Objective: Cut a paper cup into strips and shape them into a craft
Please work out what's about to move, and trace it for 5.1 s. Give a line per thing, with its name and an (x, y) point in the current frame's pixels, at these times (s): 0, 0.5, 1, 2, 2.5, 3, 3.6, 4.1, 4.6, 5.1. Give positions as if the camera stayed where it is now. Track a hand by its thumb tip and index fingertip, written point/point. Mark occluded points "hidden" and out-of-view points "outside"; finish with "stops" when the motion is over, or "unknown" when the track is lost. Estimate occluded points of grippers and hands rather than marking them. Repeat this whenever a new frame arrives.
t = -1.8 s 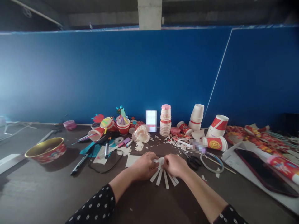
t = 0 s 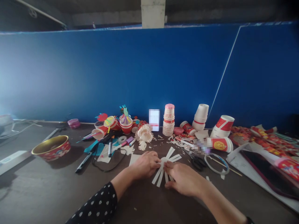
left hand: (158, 168)/(159, 170) (160, 169)/(160, 170) (157, 168)/(160, 171) (158, 165)/(158, 167) (157, 165)/(158, 166) (156, 169)/(159, 169) (163, 170)/(163, 170) (161, 174)/(163, 171) (163, 172)/(160, 173) (163, 176)/(163, 170)
right hand: (167, 187)/(161, 170) (166, 188)/(160, 170) (166, 181)/(163, 174) (163, 184)/(162, 172) (163, 182)/(162, 173) (165, 175)/(162, 172) (168, 168)/(167, 166) (168, 171)/(166, 171) unknown

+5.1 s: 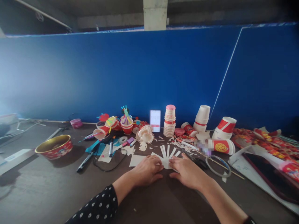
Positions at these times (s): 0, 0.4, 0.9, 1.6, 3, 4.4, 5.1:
left hand: (163, 177)/(163, 171) (166, 179)/(163, 174) (166, 183)/(170, 164) (168, 186)/(169, 164) (164, 165)/(165, 154) (168, 181)/(168, 155) (168, 183)/(170, 159)
right hand: (170, 175)/(167, 169) (167, 183)/(164, 168) (168, 187)/(163, 162) (166, 190)/(165, 161) (167, 168)/(167, 152) (168, 171)/(166, 155) (165, 174)/(167, 156)

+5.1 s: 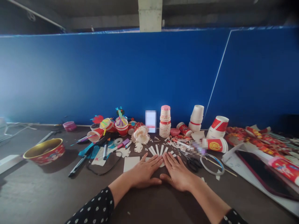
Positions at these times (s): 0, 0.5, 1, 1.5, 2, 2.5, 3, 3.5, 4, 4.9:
white fan-shaped paper cutout with strips: (162, 161) (161, 160) (160, 159) (161, 158) (160, 156) (159, 155) stops
thin wooden skewer: (221, 166) (221, 166) (221, 166) (213, 163) (195, 149) (188, 152) (182, 170) stops
left hand: (163, 184)/(166, 160) (151, 159)/(157, 150) (149, 166)/(157, 168) (157, 171)/(161, 168) (158, 181)/(158, 173) (162, 179)/(158, 178) (162, 177)/(159, 174) (163, 175)/(159, 178) (162, 174)/(160, 177) (160, 174)/(161, 176)
right hand: (160, 175)/(163, 156) (186, 149)/(186, 150) (196, 152)/(194, 154) (194, 148)/(192, 149) (189, 144)/(186, 142) (178, 150)/(174, 149) (169, 171)/(168, 175) (168, 175)/(168, 176) (166, 174)/(168, 177) (166, 172)/(163, 174)

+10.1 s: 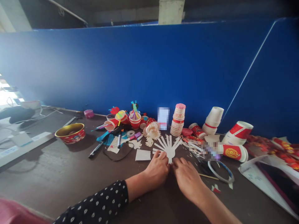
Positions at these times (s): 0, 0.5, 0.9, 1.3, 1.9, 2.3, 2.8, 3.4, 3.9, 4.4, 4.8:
left hand: (170, 169)/(168, 170) (169, 168)/(167, 170) (167, 164)/(169, 166) (170, 164)/(168, 167) (171, 162)/(168, 165) (171, 163)/(167, 166) (171, 164)/(167, 167) (169, 165)/(167, 167) (167, 166)/(169, 162) (168, 166)/(169, 165) (170, 163)/(167, 166)
right hand: (176, 167)/(173, 170) (177, 170)/(173, 172) (175, 167)/(173, 170) (176, 166)/(173, 169) (181, 166)/(173, 165) (198, 159)/(190, 155) (181, 165)/(176, 167) (177, 169)/(173, 173) (176, 167)/(171, 171) (175, 164)/(173, 169) (175, 163)/(172, 167)

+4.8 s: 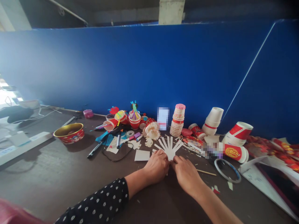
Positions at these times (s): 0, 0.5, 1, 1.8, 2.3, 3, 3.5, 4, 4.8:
thin wooden skewer: (192, 169) (192, 168) (191, 166) stops
left hand: (170, 164)/(167, 166) (170, 166)/(167, 166) (170, 165)/(167, 166) (169, 161)/(166, 164) (169, 162)/(166, 163) (170, 160)/(167, 160) (170, 159)/(167, 161) (171, 160)/(168, 161) (170, 158)/(170, 160)

